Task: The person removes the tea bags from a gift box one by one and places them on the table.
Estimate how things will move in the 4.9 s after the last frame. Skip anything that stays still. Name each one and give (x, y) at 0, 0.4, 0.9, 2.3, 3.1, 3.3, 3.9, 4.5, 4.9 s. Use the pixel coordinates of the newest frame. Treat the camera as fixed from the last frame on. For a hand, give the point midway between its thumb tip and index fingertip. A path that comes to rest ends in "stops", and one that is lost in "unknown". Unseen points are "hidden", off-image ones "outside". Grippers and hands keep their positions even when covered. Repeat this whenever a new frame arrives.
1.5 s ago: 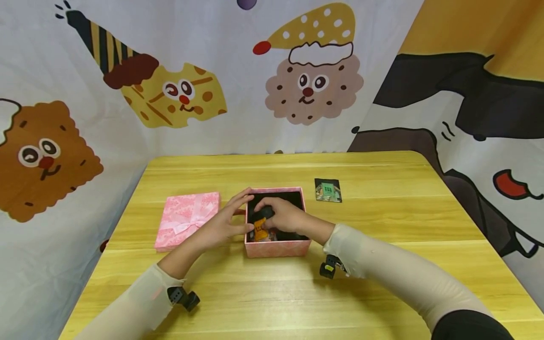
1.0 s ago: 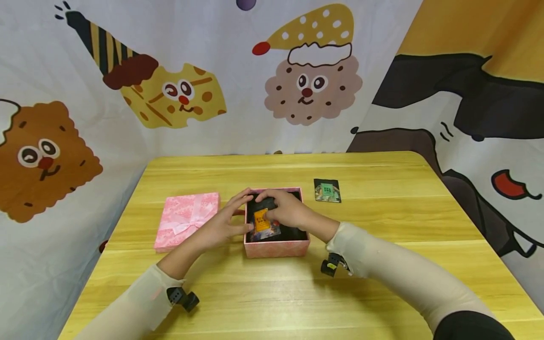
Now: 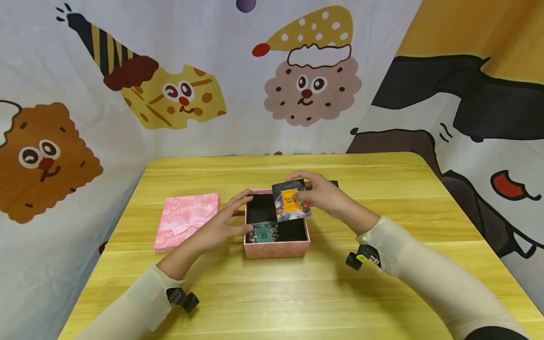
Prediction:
tea bag with orange label: (291, 200) (310, 195) (328, 194) (331, 215) (330, 217) stops
right hand: (291, 188) (308, 183) (329, 184) (333, 206) (336, 202) (337, 202) (334, 198) (325, 197) (317, 196)

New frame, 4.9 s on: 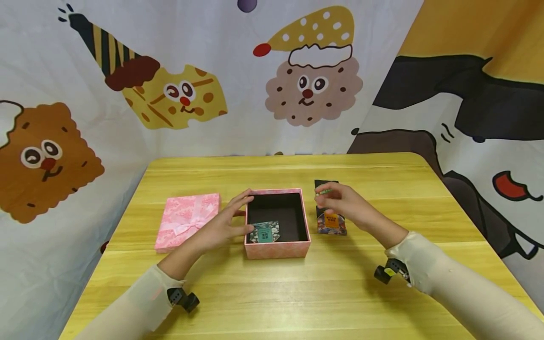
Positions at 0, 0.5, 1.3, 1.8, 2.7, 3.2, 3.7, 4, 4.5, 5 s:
right hand: (318, 196) (306, 194) (282, 198) (265, 204) (256, 211) (259, 211) (260, 214) (260, 214) (261, 218) (262, 223)

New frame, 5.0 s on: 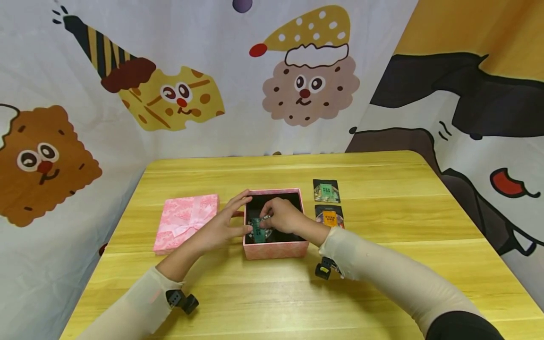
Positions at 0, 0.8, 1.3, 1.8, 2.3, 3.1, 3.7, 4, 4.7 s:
tea bag with teal label: (259, 230) (258, 226) (258, 222) (259, 219) (266, 214) (289, 209) (309, 205) (320, 204) (332, 218)
right hand: (260, 224) (259, 229) (256, 218) (257, 212) (264, 205) (290, 197) (312, 192) (324, 192) (338, 204)

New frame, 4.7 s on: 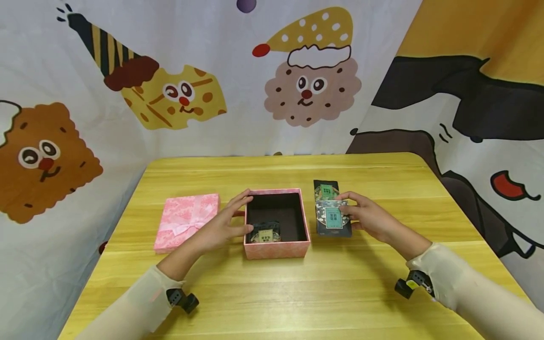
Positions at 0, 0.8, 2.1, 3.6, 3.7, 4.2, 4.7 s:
tea bag with teal label: (333, 218) (336, 243) (336, 256) (331, 258) stops
right hand: (339, 204) (342, 228) (345, 238) (322, 214) (317, 213) (289, 208) (274, 208)

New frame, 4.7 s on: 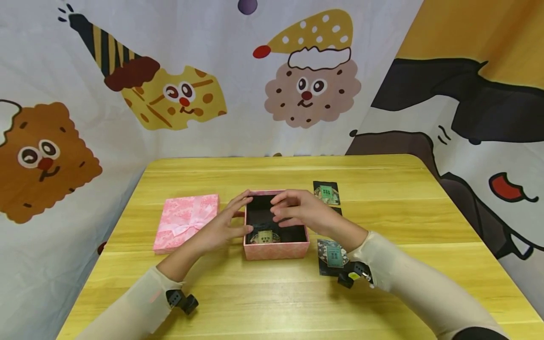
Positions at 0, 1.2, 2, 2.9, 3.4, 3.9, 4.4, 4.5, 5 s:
tea bag with pale yellow label: (264, 234) (264, 234) (263, 233) (260, 230) (264, 226) (277, 212) (291, 201) (295, 199) (321, 191)
right hand: (274, 208) (256, 217) (258, 217) (256, 228) (259, 220) (274, 201) (291, 190) (295, 189) (323, 181)

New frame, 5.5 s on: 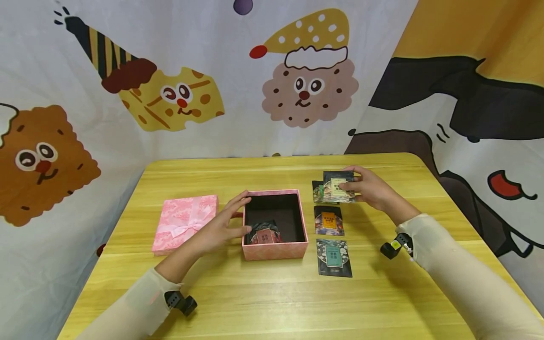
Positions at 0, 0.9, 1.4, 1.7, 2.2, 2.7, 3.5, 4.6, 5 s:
tea bag with pale yellow label: (339, 187) (357, 189) (354, 191) (355, 192) (358, 191) (354, 195) (354, 195) (354, 195) hidden
right hand: (342, 177) (362, 179) (361, 181) (363, 182) (370, 174) (378, 166) (364, 165) (340, 167) (326, 171)

